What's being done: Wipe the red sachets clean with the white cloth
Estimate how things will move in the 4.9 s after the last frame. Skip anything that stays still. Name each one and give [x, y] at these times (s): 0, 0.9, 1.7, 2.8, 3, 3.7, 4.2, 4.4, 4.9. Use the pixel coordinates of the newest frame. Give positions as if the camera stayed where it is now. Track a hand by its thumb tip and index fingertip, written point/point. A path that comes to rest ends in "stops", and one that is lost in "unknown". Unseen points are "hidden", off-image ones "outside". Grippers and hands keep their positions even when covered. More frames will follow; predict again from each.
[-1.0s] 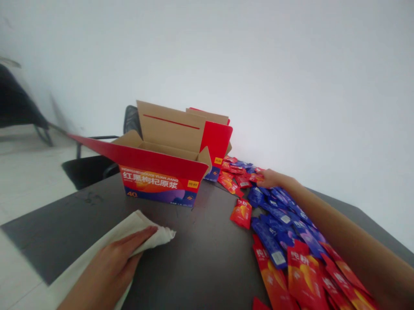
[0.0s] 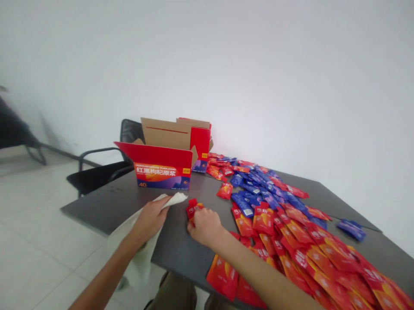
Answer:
white cloth: [130, 226] [150, 223] [152, 223] [148, 228] [148, 225] [149, 223] [148, 226] [148, 230] [149, 224]
red sachet: [207, 203] [199, 221] stops
left hand: [169, 205]/[178, 197] [184, 227]/[197, 217] [191, 219]/[201, 212] [188, 226]/[201, 216] [189, 220]/[199, 212] [190, 222]/[201, 213] [190, 224]/[201, 214] [190, 227]/[202, 217] [188, 222]/[199, 213]

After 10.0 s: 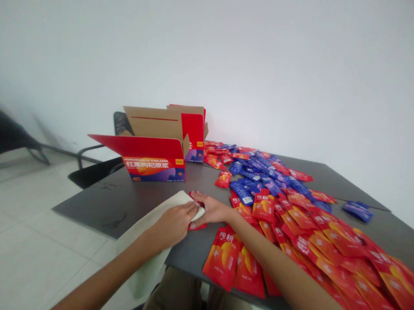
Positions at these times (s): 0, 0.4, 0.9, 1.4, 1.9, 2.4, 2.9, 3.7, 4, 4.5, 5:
white cloth: [144, 223] [144, 226] [145, 218] [144, 215] [143, 220] [123, 224] [124, 223] [139, 222] [150, 217] [155, 212] [150, 217]
left hand: [187, 216]/[199, 205] [188, 218]/[200, 208] [186, 214]/[198, 205] [187, 211]/[196, 203] [186, 212]/[198, 203] [158, 205]/[168, 195] [156, 208]/[167, 198] [175, 205]/[185, 196] [184, 217]/[197, 206] [184, 212]/[197, 203] [182, 214]/[196, 203]
right hand: [193, 231]/[190, 193] [194, 233]/[189, 193] [193, 232]/[190, 192] [193, 231]/[190, 192] [194, 231]/[191, 192] [182, 224]/[190, 191] unknown

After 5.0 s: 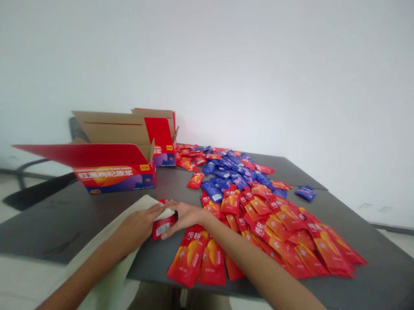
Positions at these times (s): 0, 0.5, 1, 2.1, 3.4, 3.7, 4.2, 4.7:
white cloth: [109, 232] [111, 238] [112, 241] [103, 239] [105, 234] [103, 238] [104, 233] [104, 232]
left hand: [148, 222]/[166, 209] [151, 230]/[170, 214] [150, 233]/[172, 217] [150, 225]/[166, 211] [150, 220]/[164, 208] [150, 226]/[167, 213] [151, 220]/[166, 209] [149, 222]/[165, 209]

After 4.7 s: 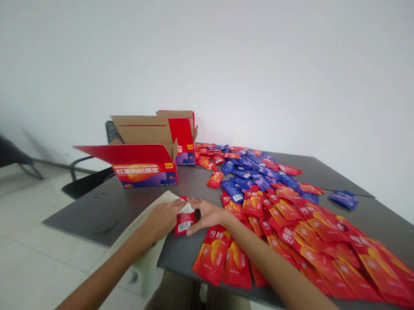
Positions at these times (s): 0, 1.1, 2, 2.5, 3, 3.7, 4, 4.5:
white cloth: [136, 224] [135, 232] [135, 225] [135, 226] [134, 231] [134, 224] [135, 233] [134, 225]
left hand: [174, 218]/[187, 207] [174, 224]/[191, 212] [174, 218]/[187, 208] [173, 218]/[187, 207] [173, 225]/[189, 212] [172, 217]/[184, 206] [172, 228]/[190, 215] [173, 219]/[186, 209]

